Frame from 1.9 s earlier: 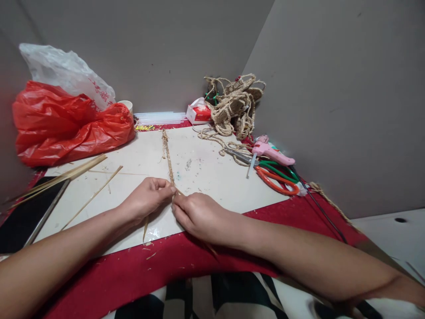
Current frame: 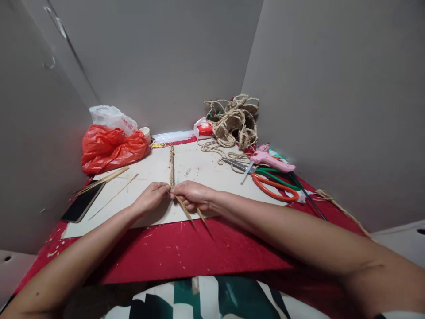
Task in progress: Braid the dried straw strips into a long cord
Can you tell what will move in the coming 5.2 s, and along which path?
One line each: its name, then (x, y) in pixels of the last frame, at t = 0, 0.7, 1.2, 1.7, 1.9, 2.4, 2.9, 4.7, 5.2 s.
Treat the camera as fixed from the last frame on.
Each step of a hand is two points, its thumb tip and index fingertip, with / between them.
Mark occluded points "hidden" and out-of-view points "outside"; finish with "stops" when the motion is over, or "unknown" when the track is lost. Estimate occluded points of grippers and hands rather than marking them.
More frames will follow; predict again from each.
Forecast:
braided straw cord: (172, 175) (175, 172) (173, 173) (174, 173) (174, 174) (174, 178) (173, 178) (170, 192) (171, 184)
thin straw strip: (114, 196) (114, 196) (114, 196) (114, 196) (114, 196) (114, 196) (114, 196) (110, 192) (161, 142)
left hand: (174, 187)/(172, 198) (180, 190)/(177, 198) (180, 188)/(178, 197) (179, 187)/(180, 198) (174, 189)/(175, 198) (179, 201)/(179, 208) (179, 191)/(180, 201) (175, 196)/(180, 194) (176, 192)/(176, 200)
right hand: (172, 194)/(174, 197) (181, 192)/(183, 202) (173, 212)/(187, 221) (171, 188)/(181, 200) (173, 187)/(182, 195) (174, 192)/(178, 197) (174, 195)/(177, 202) (127, 180)/(125, 181) (163, 169)/(164, 167)

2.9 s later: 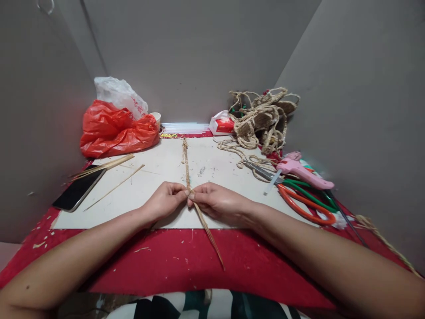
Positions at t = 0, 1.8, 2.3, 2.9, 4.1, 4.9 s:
braided straw cord: (187, 175) (181, 191) (184, 181) (185, 176) (188, 174) (189, 173)
thin straw strip: (115, 187) (110, 182) (187, 129) (224, 211) (226, 224) (224, 224)
left hand: (193, 192)/(193, 205) (187, 196)/(192, 194) (189, 193)/(187, 201) (192, 192)/(192, 200) (194, 189)/(191, 197) (193, 189)/(194, 195)
right hand: (187, 196)/(189, 205) (129, 170)/(127, 170) (179, 164)/(180, 162) (212, 179)/(216, 181) (196, 194)/(196, 196) (193, 199)/(196, 204)

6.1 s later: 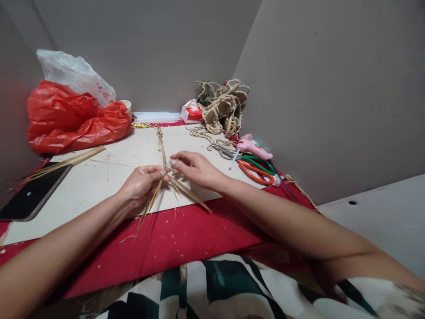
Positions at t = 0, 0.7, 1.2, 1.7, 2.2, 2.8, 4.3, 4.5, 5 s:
left hand: (169, 173)/(168, 176) (169, 171)/(166, 173) (169, 178)/(172, 178) (164, 171)/(168, 169) (171, 178)/(171, 186) (174, 176)/(171, 187) (174, 181)/(175, 188) (172, 183)/(172, 193) (177, 187)/(179, 188)
right hand: (170, 163)/(172, 171) (166, 172)/(168, 180) (168, 176)/(171, 181) (167, 178)/(169, 181) (168, 179)/(171, 186) (175, 181)/(182, 190) (168, 177)/(179, 186) (169, 177)/(174, 186) (167, 180)/(174, 188)

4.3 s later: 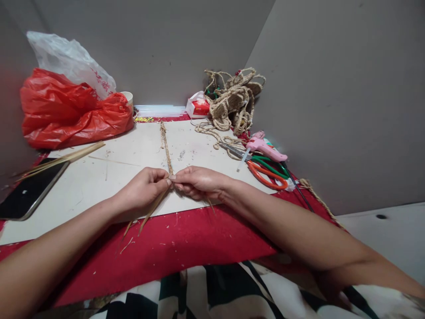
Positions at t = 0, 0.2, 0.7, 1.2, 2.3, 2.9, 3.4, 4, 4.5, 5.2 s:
braided straw cord: (168, 160) (168, 162) (168, 164) (167, 164) (164, 164) (161, 169) (160, 175) (160, 167) (162, 165) (164, 163)
wide straw strip: (66, 158) (66, 158) (66, 158) (66, 158) (66, 158) (66, 158) (48, 147) (370, 169) (201, 236) (200, 239)
left hand: (175, 183)/(176, 191) (172, 186)/(172, 197) (178, 192)/(180, 191) (172, 184)/(174, 192) (173, 182)/(173, 193) (166, 188)/(171, 194) (164, 190)/(168, 194) (170, 185)/(167, 196) (171, 185)/(170, 195) (171, 178)/(170, 190)
right hand: (169, 179)/(181, 189) (170, 178)/(175, 189) (168, 183)/(174, 192) (170, 185)/(172, 191) (182, 185)/(184, 198) (102, 154)/(97, 152) (86, 143)/(85, 146) (194, 140)/(200, 137) (170, 211)/(179, 204) (173, 201)/(176, 210)

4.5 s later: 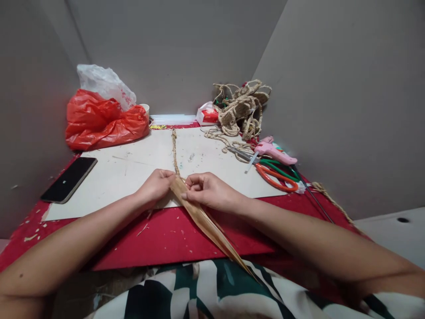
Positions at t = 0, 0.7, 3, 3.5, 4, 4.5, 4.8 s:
wide straw strip: (209, 226) (209, 232) (136, 176) (126, 175) stops
left hand: (183, 179)/(182, 188) (183, 174)/(182, 185) (179, 171)/(179, 175) (179, 174)/(178, 184) (181, 173)/(178, 184) unknown
right hand: (182, 200)/(190, 195) (185, 192)/(187, 200) (108, 148)/(128, 159) (188, 157)/(187, 160) (183, 178)/(187, 178) stops

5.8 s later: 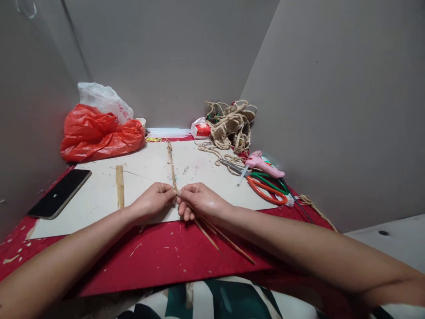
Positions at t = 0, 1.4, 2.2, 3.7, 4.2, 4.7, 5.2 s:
left hand: (179, 193)/(177, 204) (175, 193)/(175, 202) (184, 200)/(183, 201) (183, 195)/(179, 203) (183, 194)/(174, 203) (184, 193)/(179, 200) (185, 196)/(186, 204)
right hand: (176, 193)/(177, 203) (174, 191)/(181, 198) (176, 196)/(181, 199) (184, 197)/(188, 208) (179, 206)/(184, 217) (189, 182)/(193, 194) (179, 194)/(188, 204)

